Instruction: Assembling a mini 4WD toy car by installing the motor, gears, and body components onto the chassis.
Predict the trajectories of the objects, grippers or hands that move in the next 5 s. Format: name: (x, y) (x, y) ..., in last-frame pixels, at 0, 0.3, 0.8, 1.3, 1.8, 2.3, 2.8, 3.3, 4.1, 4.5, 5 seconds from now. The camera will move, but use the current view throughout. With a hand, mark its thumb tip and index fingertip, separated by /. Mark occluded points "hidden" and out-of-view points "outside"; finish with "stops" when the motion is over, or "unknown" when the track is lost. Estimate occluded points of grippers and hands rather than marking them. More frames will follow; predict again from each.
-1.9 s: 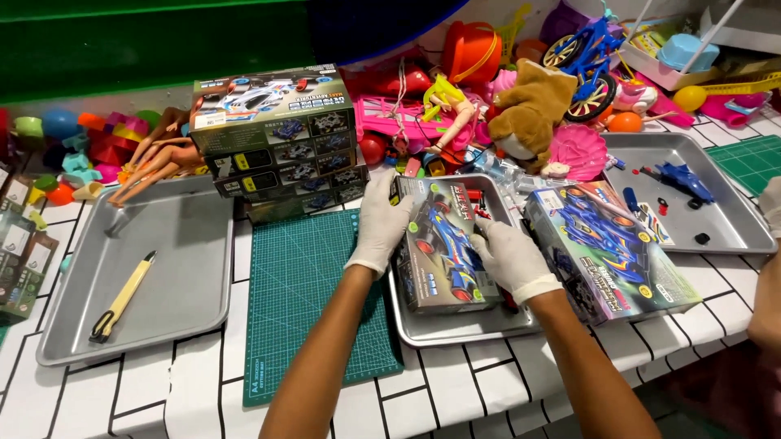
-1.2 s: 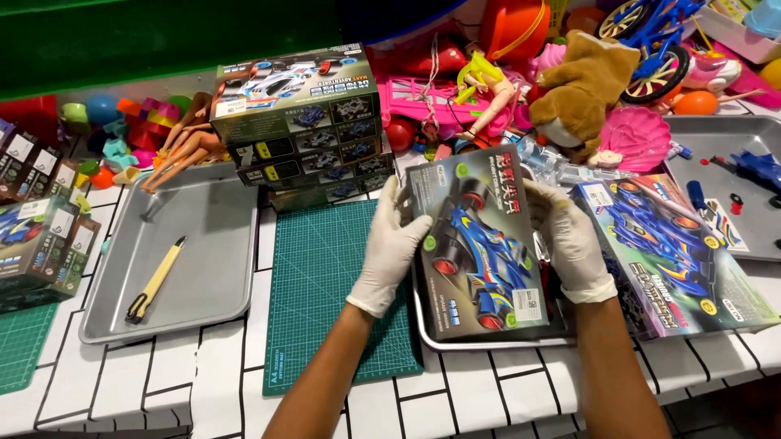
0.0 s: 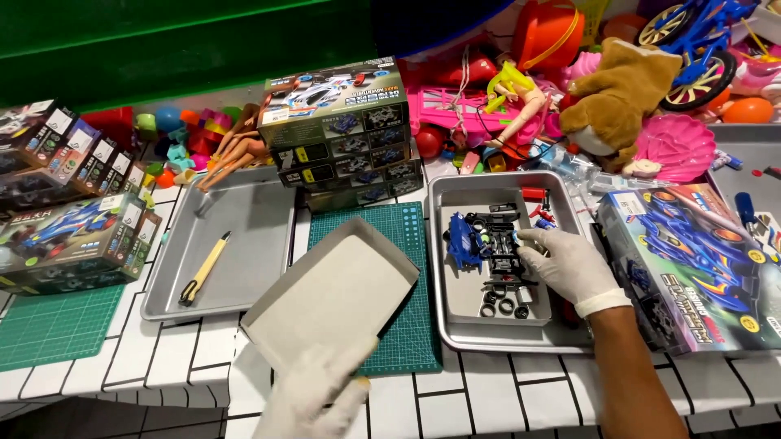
printed toy car box lid: (330, 301) (346, 314) (346, 309) (339, 291) (443, 268) (472, 254) (471, 254) (485, 256) (494, 276) stops
grey cardboard box bottom with parts: (493, 259) (493, 259) (489, 260) (521, 206) (464, 229) (485, 228) (475, 249) (489, 250) (497, 271) stops
blue car body shell: (463, 240) (463, 240) (463, 240) (489, 178) (437, 202) (462, 208) (448, 237) (458, 241) (465, 260) (476, 241) (487, 218)
black car chassis: (503, 250) (503, 250) (503, 250) (533, 199) (481, 223) (499, 231) (489, 250) (499, 255) (515, 284) stops
left hand: (359, 378)/(367, 334) (308, 302)/(289, 275) (302, 268)/(305, 271) (304, 260)/(297, 219) (402, 214)/(399, 204) (425, 213)/(417, 199) (434, 215)/(415, 195) (442, 226)/(432, 199) (445, 251)/(452, 232) (447, 240)/(449, 221) (459, 254)/(433, 207)
right hand: (524, 250)/(520, 235) (528, 256)/(521, 239) (535, 252)/(520, 234) (576, 215)/(574, 184) (522, 234)/(524, 194) (529, 236)/(523, 214) (522, 250)/(510, 229) (534, 242)/(534, 202) (507, 263)/(502, 241) (490, 264)/(494, 249) (512, 232)/(507, 214)

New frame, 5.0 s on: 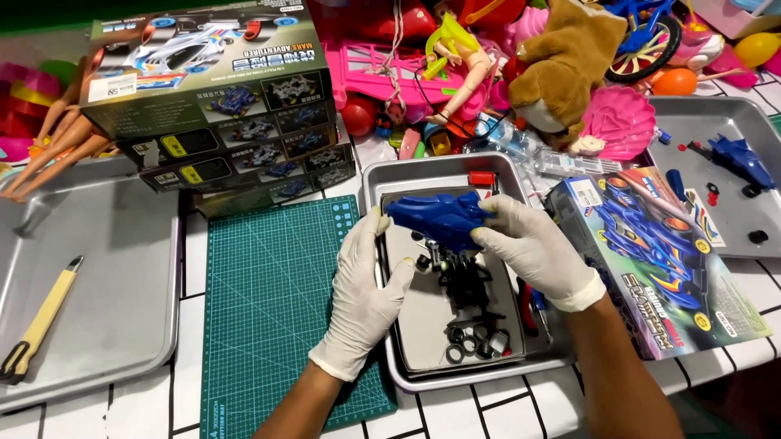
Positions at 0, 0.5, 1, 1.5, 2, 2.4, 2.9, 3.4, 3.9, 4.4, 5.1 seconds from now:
blue car body shell: (439, 217) (389, 238) (388, 249) (383, 246) (380, 231) (379, 231) (381, 226) (376, 222) (385, 223) (389, 230) (394, 237)
black car chassis: (464, 278) (464, 278) (450, 262) (436, 268) (431, 282) stops
small red plastic piece: (481, 178) (481, 178) (481, 178) (481, 178) (481, 178) (481, 178) (478, 175) (473, 160) (468, 189) (461, 175) (461, 175)
left hand: (409, 264)/(373, 208) (374, 236)/(370, 241) (361, 234)/(362, 237) (357, 235)/(357, 233) (379, 238)/(364, 231) (386, 237)/(367, 228) (383, 239)/(382, 235) (378, 229)/(382, 221) (381, 229)/(392, 230) (382, 231)/(391, 232) (398, 235)/(399, 245)
right hand: (469, 233)/(462, 212) (473, 227)/(458, 207) (466, 238)/(448, 235) (463, 234)/(446, 224) (524, 193)/(513, 180) (520, 216)/(493, 207) (495, 179)/(489, 177) (482, 173)/(485, 167) (468, 198)/(463, 167) (497, 176)/(494, 161) (459, 207)/(452, 197)

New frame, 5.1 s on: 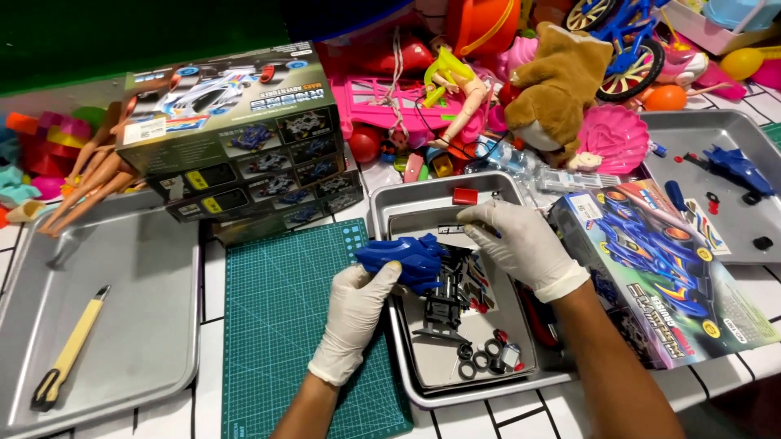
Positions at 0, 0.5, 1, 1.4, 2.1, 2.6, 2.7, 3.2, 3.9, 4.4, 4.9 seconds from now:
blue car body shell: (404, 260) (419, 269) (425, 275) (423, 273) (423, 271) (429, 270) (429, 270) (430, 253) (430, 255) (392, 257) (386, 255)
left hand: (408, 258)/(409, 267) (433, 278)/(429, 270) (417, 264)/(410, 273) (409, 265)/(404, 272) (396, 254)/(394, 256) (395, 257)/(393, 247) (396, 259)/(394, 249) (394, 260)/(392, 252) (416, 282)/(402, 247) (409, 270)/(410, 260) (400, 270)/(400, 268)
right hand: (465, 228)/(458, 218) (443, 284)/(427, 251) (446, 283)/(431, 255) (444, 281)/(429, 252) (445, 271)/(426, 242) (448, 266)/(429, 241) (446, 266)/(429, 240) (455, 250)/(445, 208) (463, 253)/(450, 232) (471, 245)/(467, 241) (471, 251)/(464, 252)

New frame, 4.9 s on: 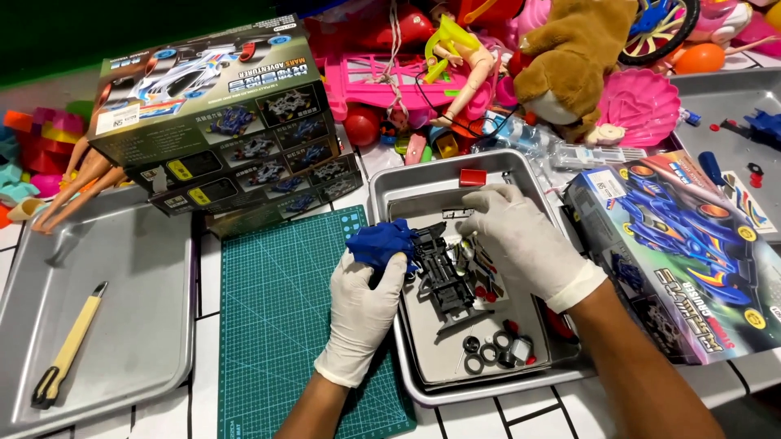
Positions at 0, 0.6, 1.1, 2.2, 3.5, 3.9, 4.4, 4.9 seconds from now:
blue car body shell: (382, 243) (390, 240) (381, 235) (379, 233) (393, 246) (401, 248) (365, 234) (425, 273)
black car chassis: (442, 277) (442, 277) (442, 277) (442, 277) (442, 277) (442, 277) (431, 272) (463, 190)
left hand: (398, 259)/(398, 257) (408, 253)/(402, 257) (400, 247)/(393, 266) (394, 251)/(402, 249) (407, 266)/(406, 253) (407, 262)/(406, 250) (378, 246)/(364, 236) (423, 277)/(406, 236)
right hand: (478, 236)/(470, 238) (451, 255)/(447, 245) (450, 242)/(440, 231) (451, 215)/(442, 210) (464, 254)/(449, 241) (485, 235)/(471, 228) (455, 272)/(453, 256) (483, 186)/(489, 182)

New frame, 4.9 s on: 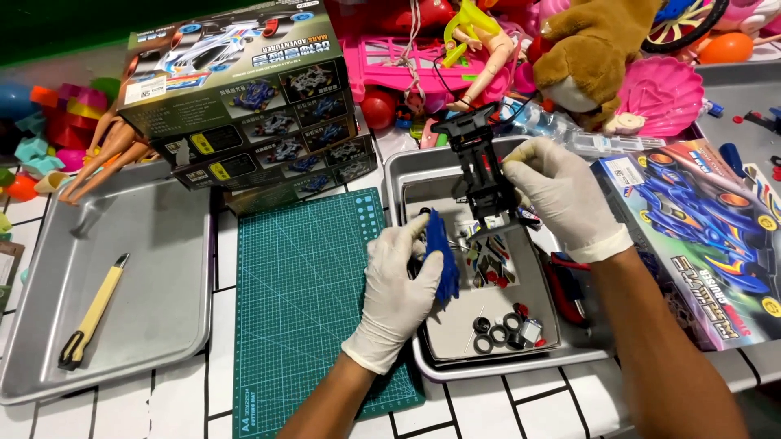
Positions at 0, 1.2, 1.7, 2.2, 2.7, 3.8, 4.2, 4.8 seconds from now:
blue car body shell: (439, 254) (446, 265) (465, 226) (469, 192) (459, 201) (452, 205) (452, 193) (452, 193)
black car chassis: (482, 168) (347, 214) (355, 209) (384, 218) (393, 222) (387, 223) stops
left hand: (437, 257)/(422, 216) (349, 214)/(346, 199) (355, 216)/(352, 202) (386, 220)/(387, 208) (396, 222)/(398, 211) (391, 221)/(394, 215) stops
right hand: (500, 169)/(506, 166) (457, 324)/(419, 250) (481, 237)/(463, 214) (505, 191)/(490, 179) (500, 200)/(495, 194) (483, 192)/(473, 173) (495, 235)/(497, 224) (493, 230)/(494, 220)

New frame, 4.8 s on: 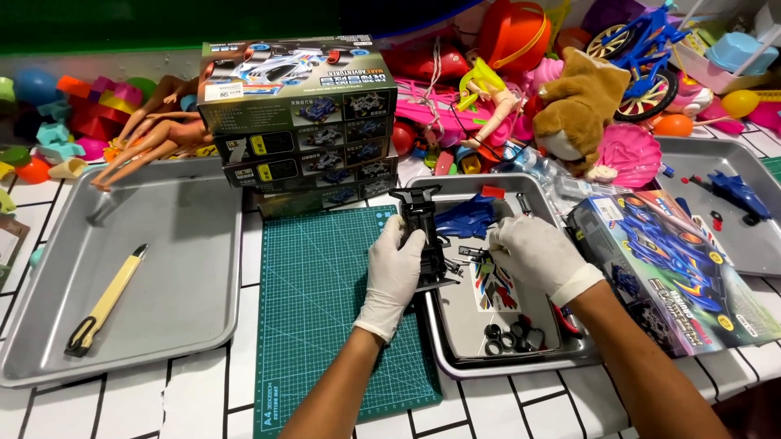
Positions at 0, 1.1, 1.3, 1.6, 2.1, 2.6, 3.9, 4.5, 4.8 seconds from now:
black car chassis: (423, 237) (426, 239) (434, 234) (448, 230) (480, 273) (481, 270) (477, 271) (472, 282) (472, 279)
left hand: (418, 239)/(416, 232) (429, 239)/(407, 213) (441, 239)/(403, 199) (450, 255)/(432, 222) (492, 286)/(489, 243) (490, 274)/(490, 243) (483, 274)/(489, 251) (472, 262)/(476, 246) (478, 265)/(477, 242)
right hand: (498, 255)/(499, 246) (495, 231)/(490, 215) (496, 239)/(492, 229) (500, 235)/(493, 227) (501, 234)/(498, 225) (497, 240)/(504, 232) (487, 238)/(492, 233) (489, 247)/(484, 240) (486, 252)/(478, 244)

